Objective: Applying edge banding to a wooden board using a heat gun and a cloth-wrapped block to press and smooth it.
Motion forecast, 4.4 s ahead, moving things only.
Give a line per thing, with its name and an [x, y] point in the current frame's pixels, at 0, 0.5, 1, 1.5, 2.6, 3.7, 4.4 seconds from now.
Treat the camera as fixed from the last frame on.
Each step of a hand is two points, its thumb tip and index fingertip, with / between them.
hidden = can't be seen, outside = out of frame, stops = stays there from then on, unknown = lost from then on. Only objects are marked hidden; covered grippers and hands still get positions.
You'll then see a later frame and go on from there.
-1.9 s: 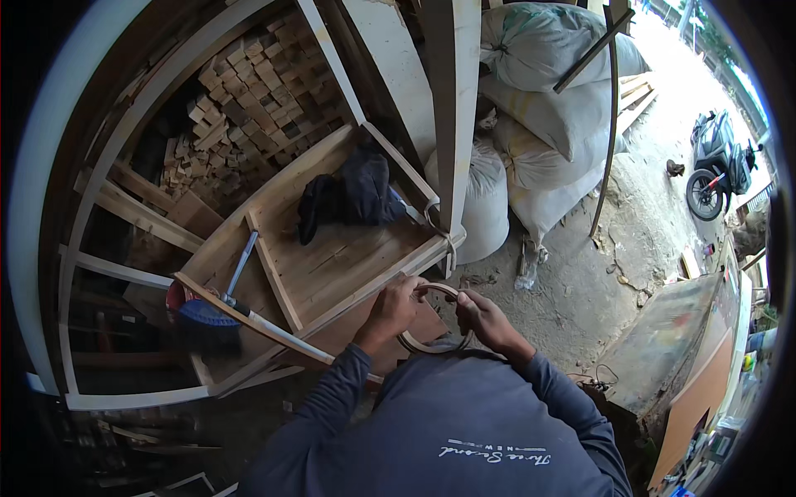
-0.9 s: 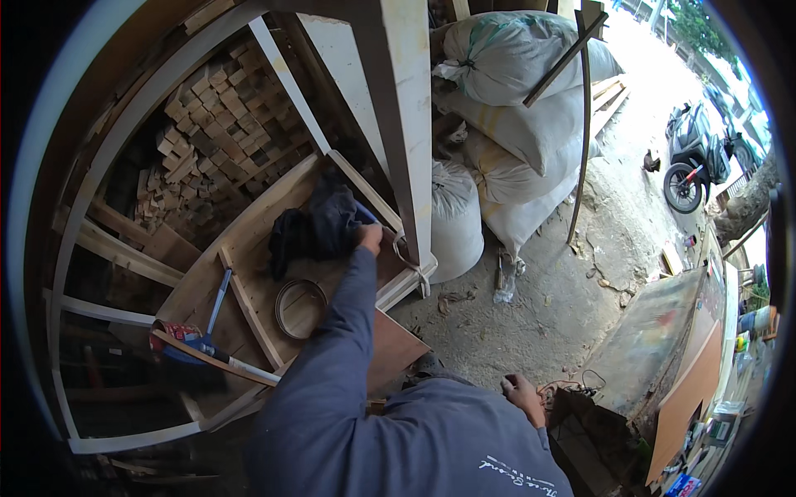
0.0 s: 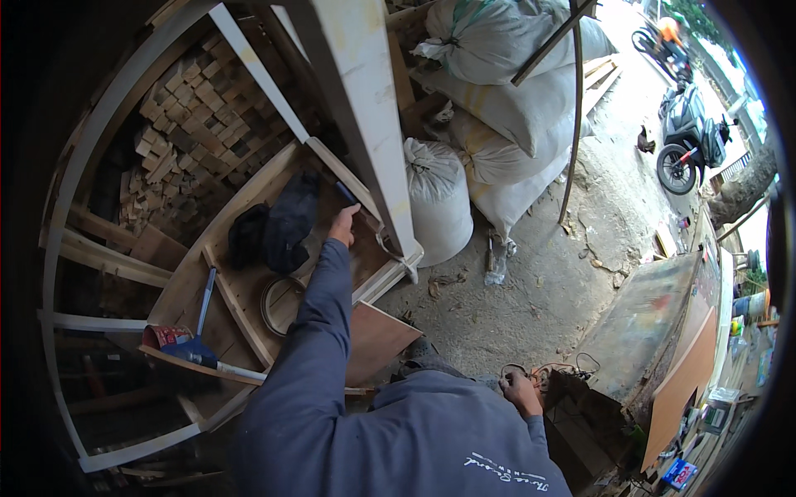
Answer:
dark cloth: [275, 227] [275, 227] [275, 227] [275, 227] [587, 306] [644, 341] [710, 360]
long wooden block: hidden hidden [329, 201] [416, 315] hidden [683, 420] [690, 368]
left hand: [357, 204]/[361, 212] [349, 190]/[363, 196] [336, 204]/[327, 209] [351, 279]/[345, 263] [666, 383]/[686, 356] [688, 333]/[696, 340] [742, 355]/[731, 359]
right hand: [500, 381]/[508, 377] [491, 359]/[498, 352] [489, 379]/[496, 374] [415, 338]/[418, 317] [593, 407]/[584, 379] [687, 385]/[692, 355] [709, 362]/[701, 362]

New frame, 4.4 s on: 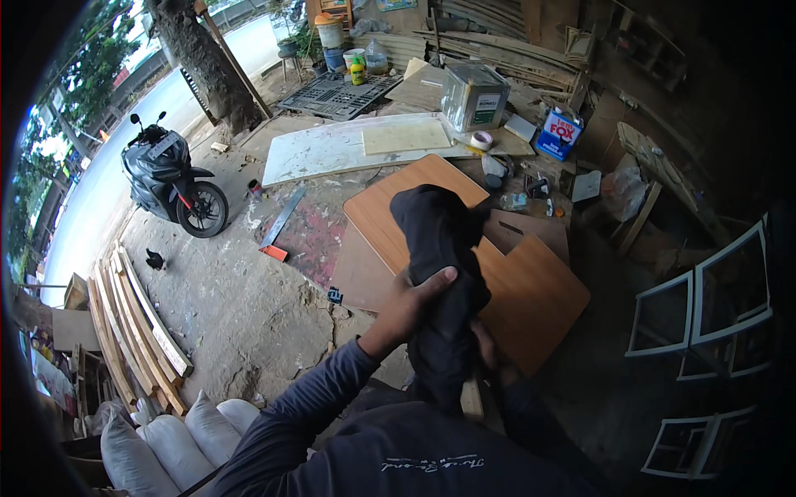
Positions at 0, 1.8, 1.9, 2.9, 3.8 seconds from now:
dark cloth: [440, 280] [571, 393] [570, 383] [484, 61] [395, 175]
long wooden block: [470, 391] [504, 426] [505, 420] hidden [482, 167]
notched wood-grain board: [485, 267] [387, 201] [379, 202] [419, 229] [410, 218]
left hand: [449, 267]/[448, 263] [326, 84]/[326, 89] [330, 63]/[333, 67] [410, 119]/[405, 128] [394, 164]/[381, 155]
right hand: [454, 323]/[448, 307] [585, 416]/[581, 402] [585, 403]/[586, 391] [494, 135]/[522, 101] [424, 217]/[426, 167]

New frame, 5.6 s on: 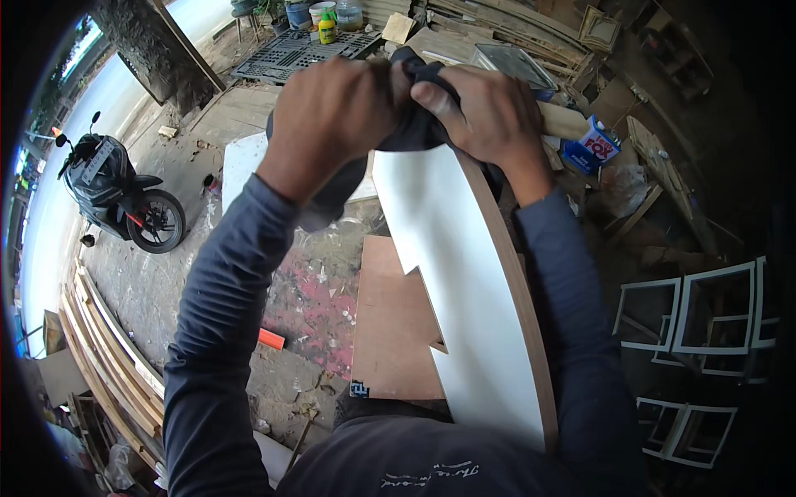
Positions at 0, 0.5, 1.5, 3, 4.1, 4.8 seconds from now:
dark cloth: [400, 118] [361, 67] [441, 249] [505, 493] [467, 413] [545, 488]
long wooden block: [510, 116] [466, 42] [590, 244] [590, 478] [623, 354] [621, 454]
notched wood-grain board: [460, 248] [449, 221] [508, 386] [525, 492] [487, 348] [459, 303]
left hand: [402, 71]/[368, 91] [370, 15]/[353, 24] [487, 216]/[439, 210] outside [448, 216]/[447, 194] [466, 179]/[445, 187]
right hand: [407, 98]/[448, 93] [386, 19]/[411, 26] [511, 202]/[517, 204] outside/[551, 490] [493, 413]/[545, 368] [555, 496]/[581, 488]

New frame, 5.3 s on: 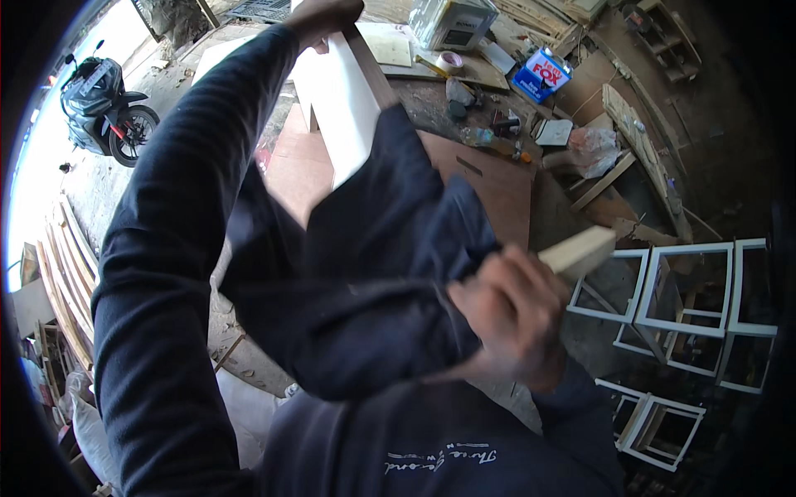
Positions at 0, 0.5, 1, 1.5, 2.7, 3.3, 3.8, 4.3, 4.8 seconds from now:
dark cloth: [367, 273] [397, 283] [339, 225] [337, 216] [498, 161] [461, 193] stops
long wooden block: [541, 270] [548, 293] [511, 196] [524, 199] hidden [482, 221] stops
notched wood-grain board: [348, 124] [363, 132] [354, 146] [339, 118] [255, 245] [304, 246] [332, 222] stops
green heat gun: [505, 281] [505, 281] [505, 281] [505, 281] [505, 281] [486, 273] [502, 280] [532, 364] [415, 428]
left hand: [355, 10]/[342, 16] [356, 2]/[336, 19] [334, 30]/[337, 27] [338, 25]/[337, 27] [188, 238]/[199, 249] [227, 261]/[241, 259] [289, 251]/[304, 245] [299, 269]/[316, 277] [292, 285]/[294, 284]
right hand: [402, 371]/[463, 292] [411, 365]/[473, 309] [375, 263]/[434, 193] [387, 260]/[427, 218] [561, 103]/[551, 108] [507, 264]/[530, 262] [485, 280]/[507, 279] [524, 371]/[517, 376] [407, 431]/[383, 429]

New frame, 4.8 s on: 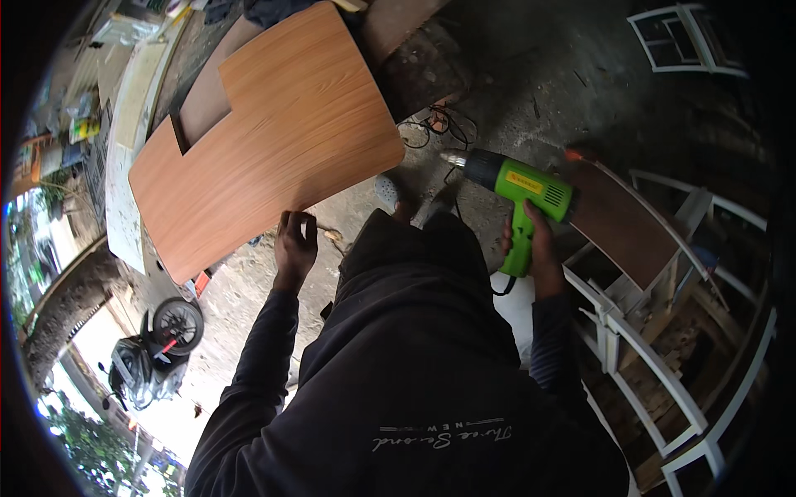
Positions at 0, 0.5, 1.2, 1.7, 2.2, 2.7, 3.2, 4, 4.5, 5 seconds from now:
green heat gun: [525, 190] [495, 165] [486, 182] [468, 215] [462, 213] [497, 167] [494, 140] [469, 205] [439, 233] [453, 221]
left hand: [309, 220]/[308, 219] [329, 333]/[327, 334] [326, 312]/[326, 311] [321, 334]/[319, 327] [295, 312]/[296, 313] [298, 330]/[299, 331] [305, 330]/[305, 331] [296, 313]/[297, 315] [282, 299]/[283, 302] [277, 297]/[278, 299]
right hand: [528, 201]/[509, 221] [501, 176]/[487, 198] [480, 197]/[466, 214] [463, 228]/[445, 243] [458, 224]/[437, 235] [499, 178]/[486, 196] [500, 150]/[490, 169] [470, 219]/[452, 234] [436, 246]/[411, 253] [450, 235]/[426, 241]

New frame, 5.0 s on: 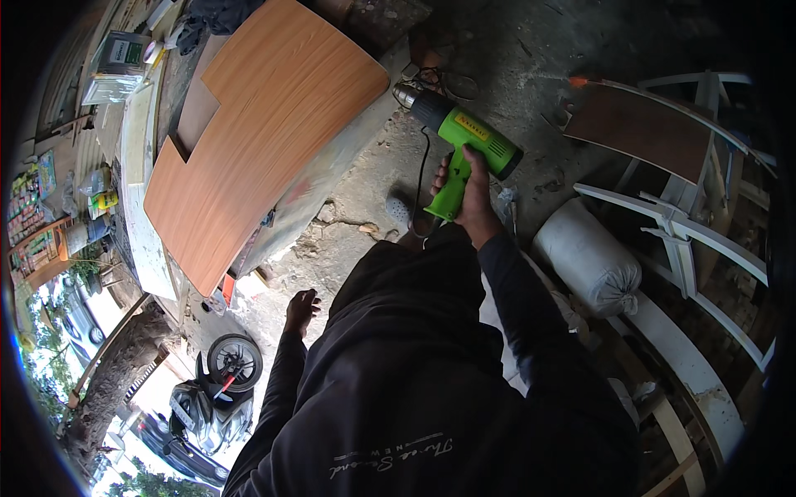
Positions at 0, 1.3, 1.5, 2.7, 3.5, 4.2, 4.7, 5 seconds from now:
dark cloth: [218, 16] [218, 16] [218, 16] hidden [493, 199] [486, 143] [474, 155] [471, 148]
green heat gun: [468, 134] outside outside outside outside outside outside outside
left hand: [313, 290]/[316, 295] [331, 173]/[331, 172] [320, 132]/[313, 128] [275, 106]/[269, 105] outside outside outside outside
right hand: [468, 146]/[446, 163] outside outside unknown

